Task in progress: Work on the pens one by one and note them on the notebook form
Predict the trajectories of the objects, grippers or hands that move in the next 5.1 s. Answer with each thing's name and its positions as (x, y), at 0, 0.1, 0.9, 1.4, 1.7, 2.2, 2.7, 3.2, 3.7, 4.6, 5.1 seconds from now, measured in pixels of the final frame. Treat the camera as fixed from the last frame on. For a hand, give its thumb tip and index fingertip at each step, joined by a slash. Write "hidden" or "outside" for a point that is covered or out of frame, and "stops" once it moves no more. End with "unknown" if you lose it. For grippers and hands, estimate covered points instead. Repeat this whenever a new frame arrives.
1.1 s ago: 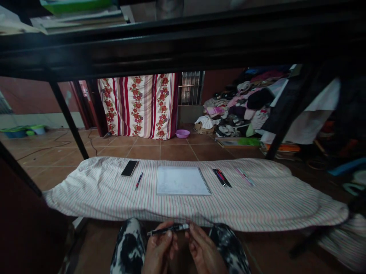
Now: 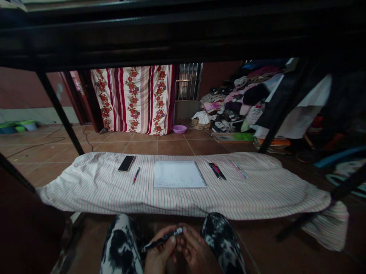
black pen with white label: (162, 240) (162, 240) (162, 240) (165, 234) (167, 218) (166, 178) (166, 169) (166, 167) stops
left hand: (176, 237)/(176, 229) (176, 236)/(176, 229) (176, 236)/(176, 230) (179, 229)/(179, 225) (178, 214)/(179, 212) (175, 175)/(174, 175) (173, 167)/(173, 166) stops
right hand: (184, 227)/(179, 227) (184, 226)/(178, 227) (185, 229)/(179, 229) (186, 223)/(181, 226) (184, 208)/(182, 212) (178, 172)/(178, 176) (176, 163)/(176, 168) stops

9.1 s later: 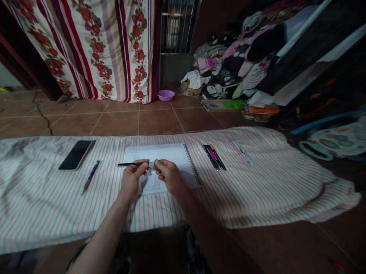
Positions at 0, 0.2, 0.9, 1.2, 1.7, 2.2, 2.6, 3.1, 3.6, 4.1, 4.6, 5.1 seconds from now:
right hand: (154, 160)/(156, 166) (154, 162)/(154, 164) (153, 159)/(155, 167) (153, 161)/(154, 163) (155, 158)/(154, 164) (154, 160)/(155, 165) (154, 163)/(155, 162) (154, 162)/(155, 159) (156, 161)/(156, 160) (158, 160)/(157, 160) (162, 161)/(162, 160) (166, 161)/(166, 161)

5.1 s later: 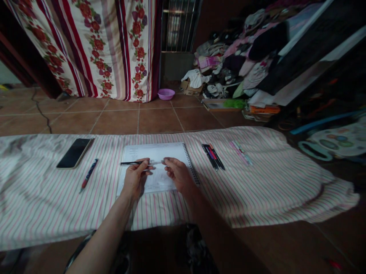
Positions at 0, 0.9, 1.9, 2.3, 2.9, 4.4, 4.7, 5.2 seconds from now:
right hand: (164, 160)/(164, 160) (168, 161)/(168, 160) (166, 160)/(165, 161) (165, 161)/(165, 161) (168, 160)/(167, 160) (178, 164)/(175, 162) (177, 166)/(175, 161) (175, 161)/(173, 158)

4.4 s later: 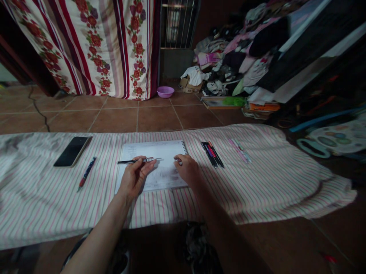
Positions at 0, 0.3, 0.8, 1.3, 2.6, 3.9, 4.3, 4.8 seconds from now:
right hand: (177, 162)/(174, 160) (176, 164)/(174, 159) (174, 159)/(172, 156) (162, 162)/(159, 158) (164, 160)/(161, 160) stops

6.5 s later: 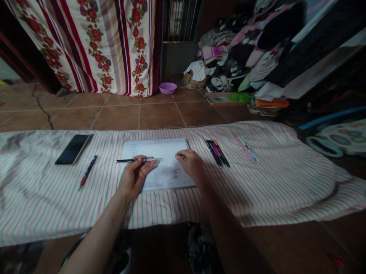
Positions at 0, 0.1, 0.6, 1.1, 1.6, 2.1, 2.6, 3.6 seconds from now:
right hand: (178, 156)/(176, 158) (178, 156)/(176, 158) (184, 151)/(180, 152) (162, 160)/(161, 154) (160, 162)/(156, 160) (165, 159)/(161, 159) (171, 157)/(168, 157) (173, 154)/(170, 154)

